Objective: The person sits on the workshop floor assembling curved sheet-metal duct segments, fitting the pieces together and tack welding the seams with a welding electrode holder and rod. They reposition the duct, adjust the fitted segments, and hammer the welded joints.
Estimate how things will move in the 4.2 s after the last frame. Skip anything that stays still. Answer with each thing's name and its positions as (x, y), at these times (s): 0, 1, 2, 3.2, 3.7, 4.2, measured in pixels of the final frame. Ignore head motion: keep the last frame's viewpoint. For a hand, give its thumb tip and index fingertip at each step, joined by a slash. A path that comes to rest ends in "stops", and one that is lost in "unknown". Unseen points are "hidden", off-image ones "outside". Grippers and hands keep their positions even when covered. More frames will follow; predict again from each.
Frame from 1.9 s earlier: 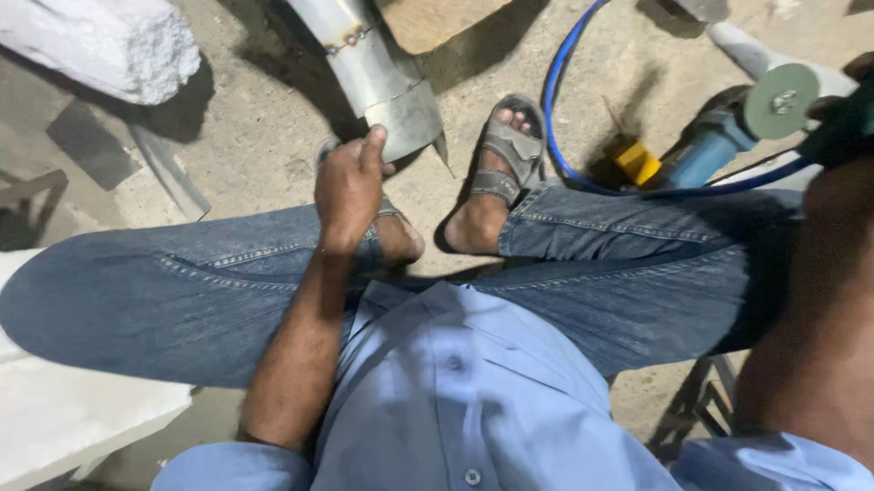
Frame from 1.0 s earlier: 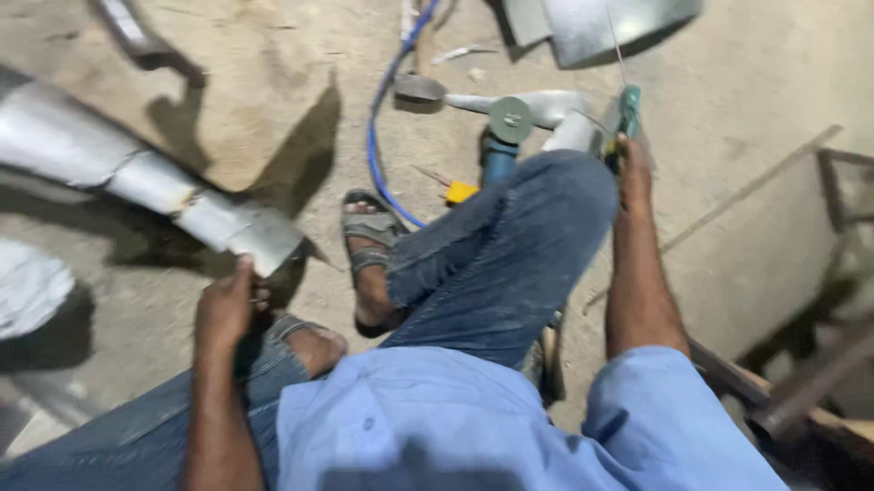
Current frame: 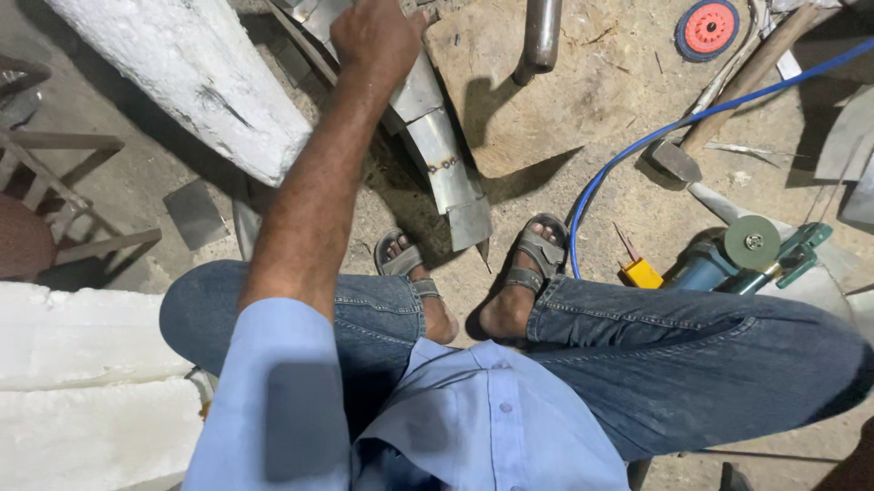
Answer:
curved welded sheet-metal duct: (412, 85) (414, 158) (113, 228) (78, 146) (331, 107) (377, 241)
left hand: (425, 18)/(396, 15) (379, 25)/(352, 79) outside outside outside (116, 338)/(106, 322)

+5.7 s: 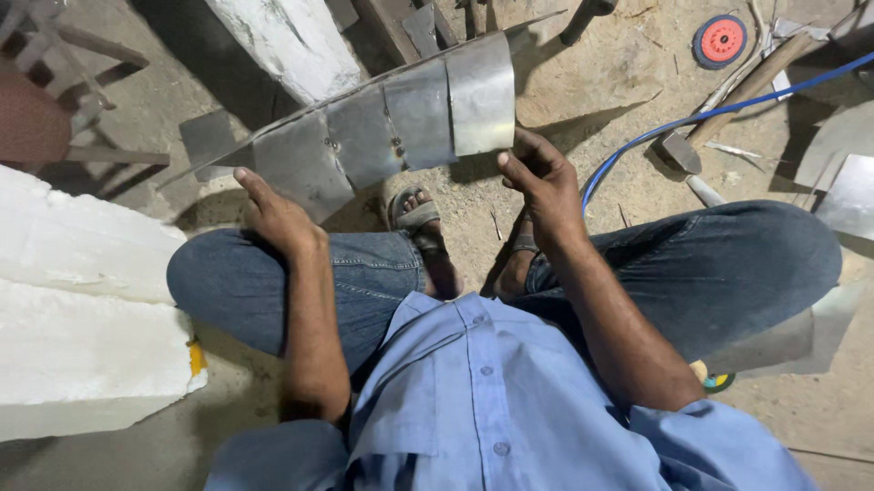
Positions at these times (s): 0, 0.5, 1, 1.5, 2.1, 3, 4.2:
curved welded sheet-metal duct: (376, 130) (394, 140) (279, 118) (188, 58) (278, 94) (381, 134) (415, 118)
left hand: (238, 173)/(260, 171) (290, 186)/(323, 206) (253, 243)/(246, 250) (351, 249)/(310, 238) (162, 258)/(208, 269) (279, 192)/(311, 191) (326, 148)/(349, 163)
right hand: (503, 159)/(508, 134) (538, 153)/(531, 145) (488, 107)/(493, 70) outside (541, 93)/(542, 67) (517, 127)/(521, 112) (555, 115)/(570, 118)

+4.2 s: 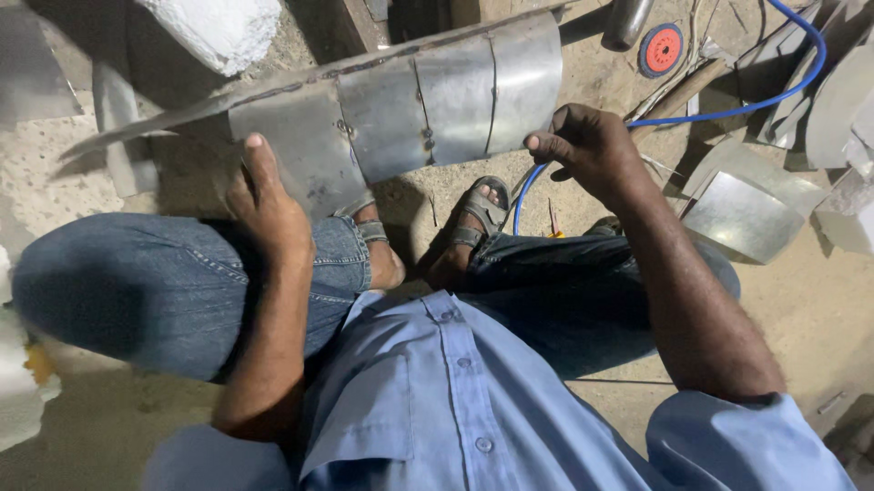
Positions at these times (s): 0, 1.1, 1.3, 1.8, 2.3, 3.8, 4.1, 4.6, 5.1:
curved welded sheet-metal duct: (376, 116) (357, 99) (355, 98) (357, 90) (355, 90) (365, 89) (366, 88) (364, 84) (360, 77)
left hand: (253, 141)/(279, 151) (207, 121)/(216, 111) (205, 122)/(191, 111) (213, 116)/(222, 118) (227, 104)/(252, 106) (211, 116)/(199, 96) (217, 115)/(212, 101) (216, 108)/(212, 96) (223, 91)/(223, 99)
right hand: (533, 143)/(545, 145) (523, 131)/(540, 133) (526, 131)/(542, 133) (531, 127)/(530, 126) (523, 126)/(530, 133) (530, 126)/(537, 132) (531, 125)/(537, 129) (533, 123)/(537, 126) (540, 119)/(540, 122)

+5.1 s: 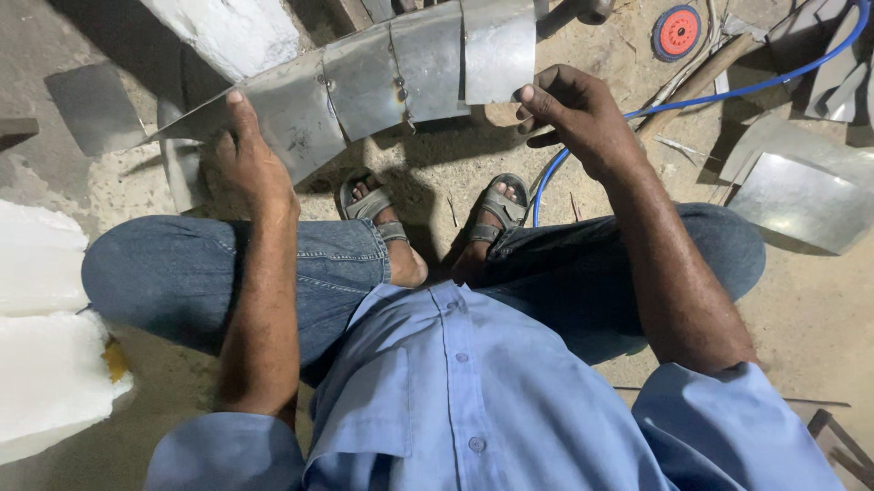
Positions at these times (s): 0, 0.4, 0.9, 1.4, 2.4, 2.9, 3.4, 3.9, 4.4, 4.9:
curved welded sheet-metal duct: (362, 82) (337, 88) (295, 54) (313, 41) (375, 83) stops
long flat-jawed metal tongs: hidden hidden hidden hidden outside outside outside outside (532, 205) (447, 181)
left hand: (234, 99)/(243, 112) (217, 103)/(240, 121) (150, 109)/(169, 119) (167, 73)/(171, 67) outside outside outside outside (486, 289)/(479, 295) (471, 203)/(460, 193)
right hand: (524, 96)/(528, 101) (528, 162)/(544, 142) (720, 338)/(721, 336) (593, 309)/(600, 308) (628, 234)/(648, 213) unknown

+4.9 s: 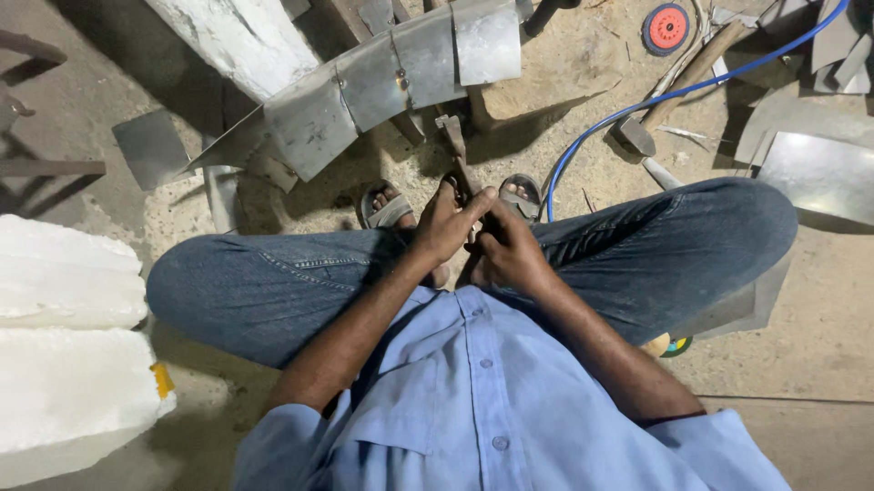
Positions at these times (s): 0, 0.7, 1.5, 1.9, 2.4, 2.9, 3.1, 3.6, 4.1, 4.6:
curved welded sheet-metal duct: (371, 82) (371, 82) (362, 76) (360, 83) (359, 83) (356, 82) stops
long flat-jawed metal tongs: (464, 170) (455, 149) (437, 166) (439, 162) (426, 136) stops
left hand: (489, 191)/(478, 188) (467, 164)/(458, 155) (445, 191)/(446, 177) (439, 186)/(441, 174) (425, 160)/(419, 147) (425, 164)/(415, 152) (427, 166)/(414, 148) (430, 164)/(416, 147) (426, 164)/(393, 140) (426, 160)/(394, 137)
right hand: (483, 234)/(477, 194) (457, 231)/(461, 168) (490, 66)/(488, 54) (487, 76)/(487, 69) (487, 75)/(487, 72) (481, 76)/(478, 63) (482, 79)/(479, 66) stops

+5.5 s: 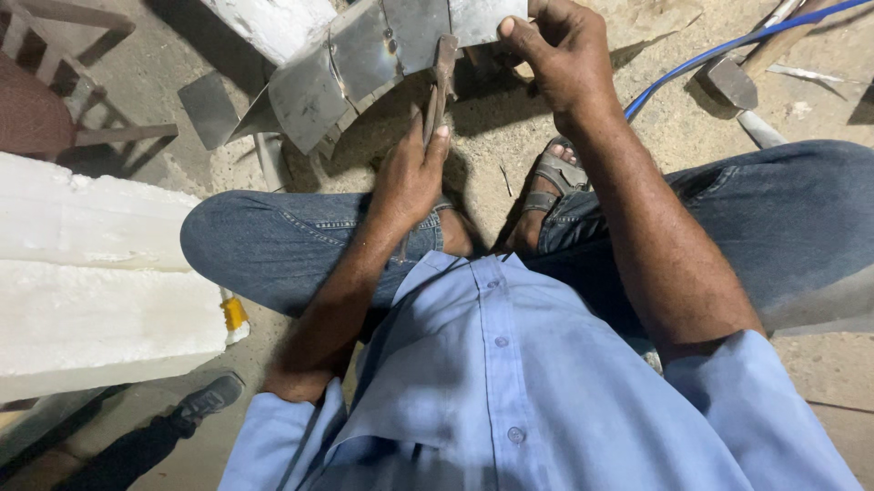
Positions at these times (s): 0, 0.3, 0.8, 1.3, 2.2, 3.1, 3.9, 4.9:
curved welded sheet-metal duct: (363, 49) (365, 53) (366, 57) (365, 57) (396, 81) stops
long flat-jawed metal tongs: (438, 95) (438, 96) (444, 100) (439, 98) (512, 137) (481, 141) (390, 117) (483, 118)
hand tool with shiny metal handle: hidden hidden hidden hidden hidden hidden (635, 326) (703, 333)
left hand: (443, 129)/(422, 108) (444, 129)/(443, 133) (445, 132)/(443, 126) (444, 131)/(441, 138) (542, 158)/(504, 163) (516, 167)/(481, 180) (427, 166)/(427, 160) (512, 146)/(484, 163)
right hand: (505, 27)/(507, 22) (508, 32)/(510, 28) (512, 37)/(514, 30) (509, 32)/(516, 37) (492, 258)/(489, 226) (515, 257)/(508, 233) (650, 312)/(657, 310) (723, 357)/(728, 343)

